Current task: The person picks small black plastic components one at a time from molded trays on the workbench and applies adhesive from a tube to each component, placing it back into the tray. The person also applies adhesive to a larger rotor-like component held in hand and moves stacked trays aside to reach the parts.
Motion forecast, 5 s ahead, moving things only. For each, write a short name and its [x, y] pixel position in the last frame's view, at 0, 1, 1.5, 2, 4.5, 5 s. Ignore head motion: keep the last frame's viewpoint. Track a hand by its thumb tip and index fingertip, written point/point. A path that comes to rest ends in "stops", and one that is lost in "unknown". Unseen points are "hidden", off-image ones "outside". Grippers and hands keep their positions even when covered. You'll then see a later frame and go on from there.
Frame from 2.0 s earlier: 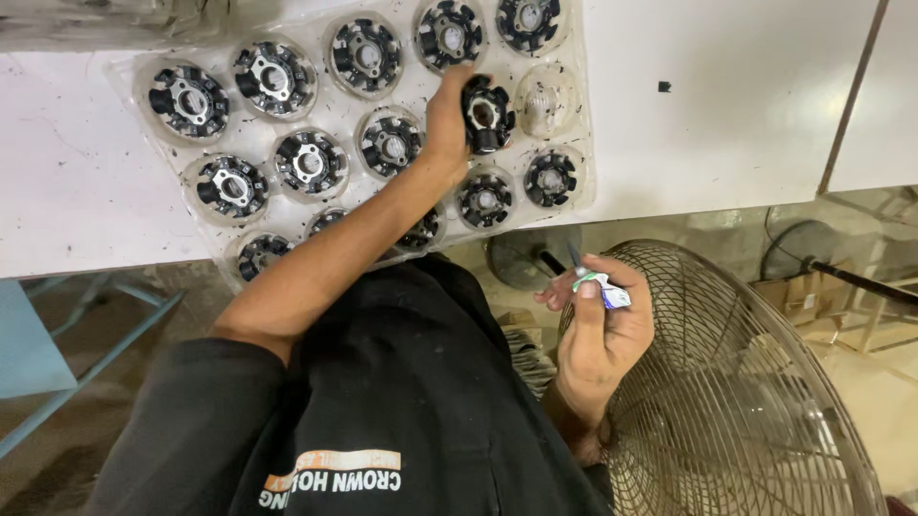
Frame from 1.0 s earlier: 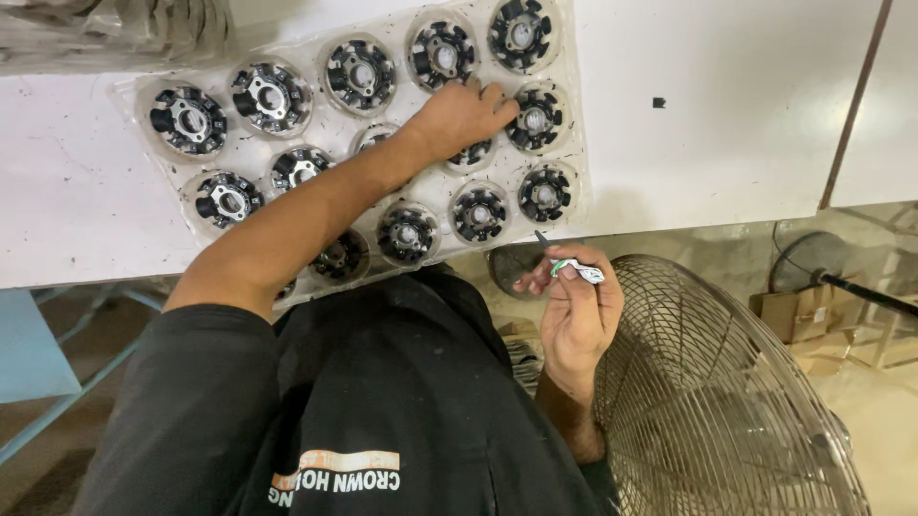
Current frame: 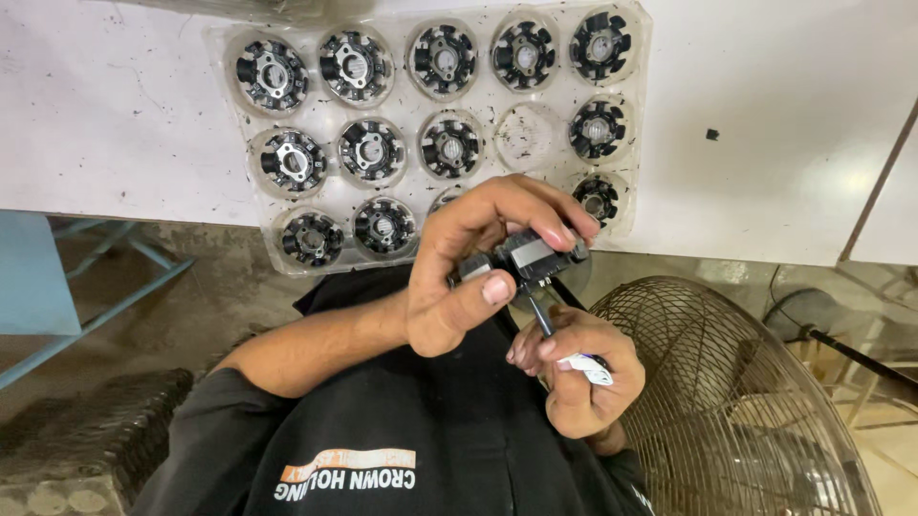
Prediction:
adhesive tube: [571, 358] [564, 344] [587, 355] [574, 350] [560, 286] [542, 336]
black ring-shaped rotor component: [522, 258] [536, 243] [523, 246] [523, 247] [517, 123] [517, 123]
black ring-shaped rotor component: [524, 54] [524, 54] [524, 54] [524, 54] [461, 31] [491, 215]
left hand: [499, 282]/[545, 240] [528, 253]/[562, 231] [487, 209]/[543, 196] [490, 200]/[546, 195] [477, 19]/[473, 5] [476, 226]/[531, 183]
right hand: [569, 353]/[553, 339] [549, 340]/[537, 327] [573, 357]/[566, 333] [557, 335]/[550, 324] [555, 288]/[545, 272] [539, 342]/[524, 317]

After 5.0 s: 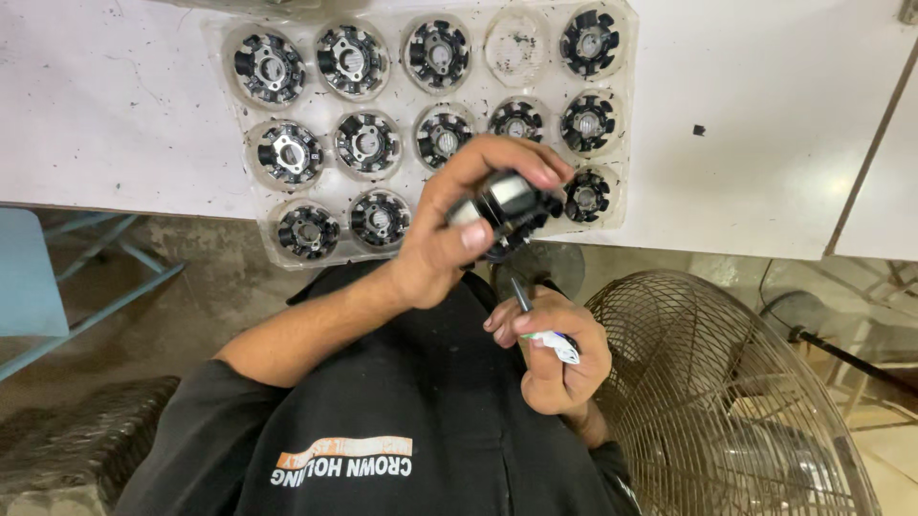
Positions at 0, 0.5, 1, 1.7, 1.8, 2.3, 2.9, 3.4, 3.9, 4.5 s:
adhesive tube: [546, 338] [550, 342] [558, 349] [577, 354] [590, 366] [566, 359] [571, 355] [591, 315] [566, 323] [556, 288]
black ring-shaped rotor component: [505, 211] [503, 262] [505, 261] [501, 250] [505, 251] [508, 263] [504, 263] [480, 128] [513, 59] [514, 58]
left hand: [484, 226]/[536, 186] [509, 274]/[558, 240] [522, 266]/[564, 238] [480, 192]/[538, 181] [486, 197]/[546, 189] [490, 210]/[544, 204] [489, 198]/[546, 211] [455, 82]/[490, 100] [504, 17]/[501, 13] [494, 63]/[498, 40]
right hand: [543, 344]/[528, 320] [538, 339]/[527, 322] [537, 337]/[530, 331] [565, 354]/[559, 336] [563, 356]/[570, 344] [548, 340]/[541, 334] [556, 348]/[545, 341] [584, 318]/[577, 297] [586, 335]/[571, 300] [555, 291]/[571, 285]

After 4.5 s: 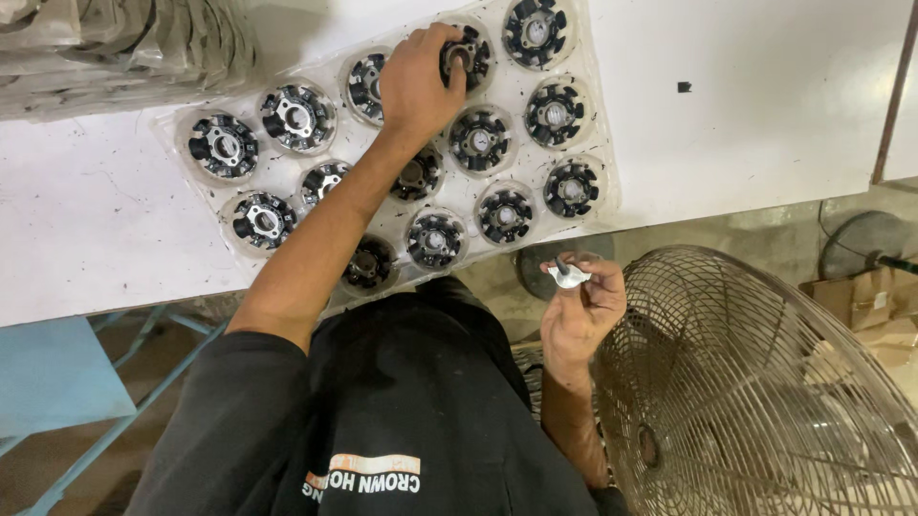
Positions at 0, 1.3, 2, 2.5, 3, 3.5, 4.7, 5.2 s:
adhesive tube: [567, 274] [573, 265] [594, 235] [554, 244] [537, 292] [548, 331] [560, 350] [575, 350]
black ring-shaped rotor component: [536, 30] [533, 31] [511, 219] [430, 178] [385, 247] [373, 316] [394, 302] [445, 274]
left hand: [457, 60]/[455, 37] [544, 66]/[506, 39] [521, 265]/[494, 212] [420, 173]/[471, 101] [432, 224]/[483, 166] [460, 298]/[522, 249] [457, 251]/[511, 219] [448, 205]/[515, 184]
right hand: [566, 277]/[582, 267] [566, 269]/[570, 251] [586, 240]/[590, 220] [549, 246]/[541, 234] [529, 292]/[516, 279] [538, 329]/[526, 315] [548, 346]/[531, 332] [559, 344]/[548, 328]

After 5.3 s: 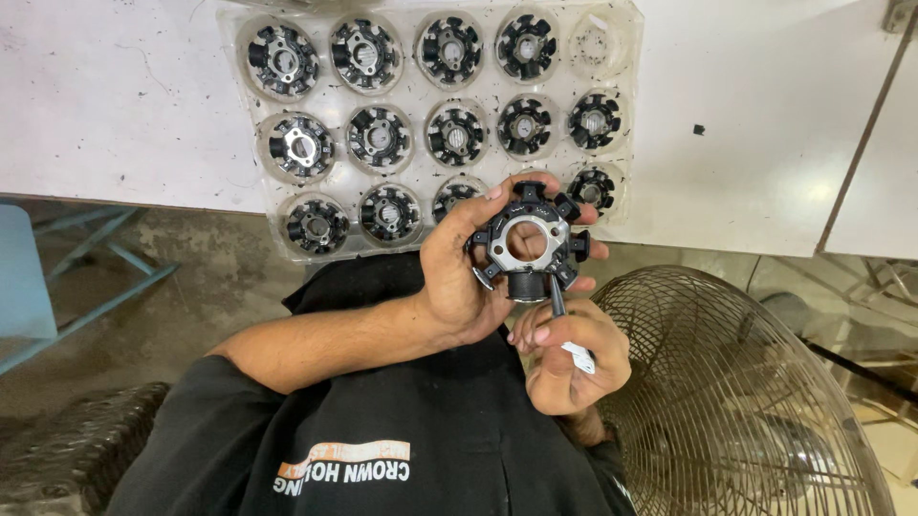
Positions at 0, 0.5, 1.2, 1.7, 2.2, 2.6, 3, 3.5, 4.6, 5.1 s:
adhesive tube: [574, 351] [573, 344] [577, 334] [560, 326] [556, 289] [575, 310] [567, 301] [595, 218] [671, 162] [634, 324]
black ring-shaped rotor component: [526, 241] [525, 229] [537, 217] [571, 211] [574, 195] [548, 101] [595, 48] [602, 62] stops
clear molded tray of rotors: [443, 132] [443, 132] [443, 132] [443, 132] [443, 132] [443, 132] [443, 132] [443, 132] [471, 155] [509, 232]
left hand: [495, 191]/[557, 188] [502, 199]/[556, 195] [502, 197]/[553, 201] [503, 189]/[553, 208] [484, 166]/[536, 188] [523, 53]/[533, 66] [589, 45]/[596, 21] [447, 191]/[457, 173] [287, 157]/[272, 135] [308, 121]/[313, 87]
right hand: [558, 340]/[545, 328] [555, 329]/[543, 327] [567, 331]/[553, 329] [549, 314]/[537, 313] [548, 285]/[533, 282] [564, 305]/[553, 300] [559, 297]/[551, 288] [585, 209]/[590, 195] [660, 158]/[675, 148] [628, 321]/[642, 319]

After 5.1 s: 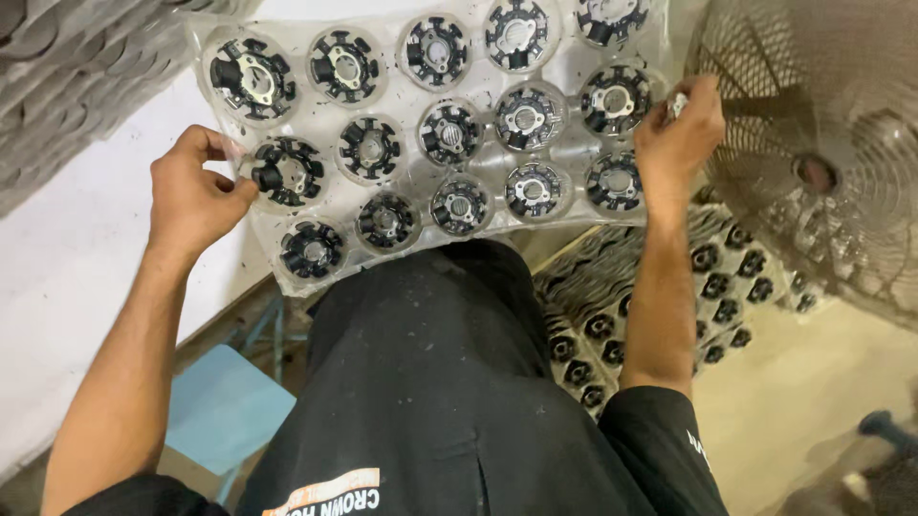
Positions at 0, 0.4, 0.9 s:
adhesive tube: [676, 106] [728, 307] [670, 469]
clear molded tray of rotors: [448, 133] [622, 203] [727, 335]
left hand: [252, 183]/[230, 155] [396, 130]/[402, 96] [644, 171]/[668, 153]
right hand: [668, 108]/[680, 95] [722, 303]/[738, 301] [666, 461]/[678, 469]

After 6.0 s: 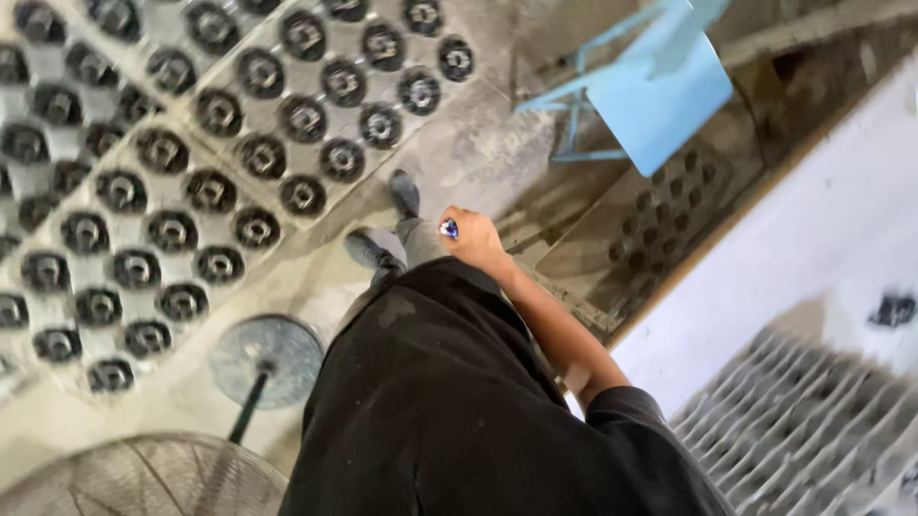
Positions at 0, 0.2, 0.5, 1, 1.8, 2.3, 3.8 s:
adhesive tube: [449, 229] [465, 230] [563, 214] [685, 304] [699, 343] [734, 325] [833, 206]
right hand: [436, 230]/[442, 221] [453, 229]/[462, 221] [554, 212]/[561, 201] [683, 301]/[694, 289] [698, 341]/[702, 341] [722, 325]/[718, 331] [810, 322]/[824, 335]

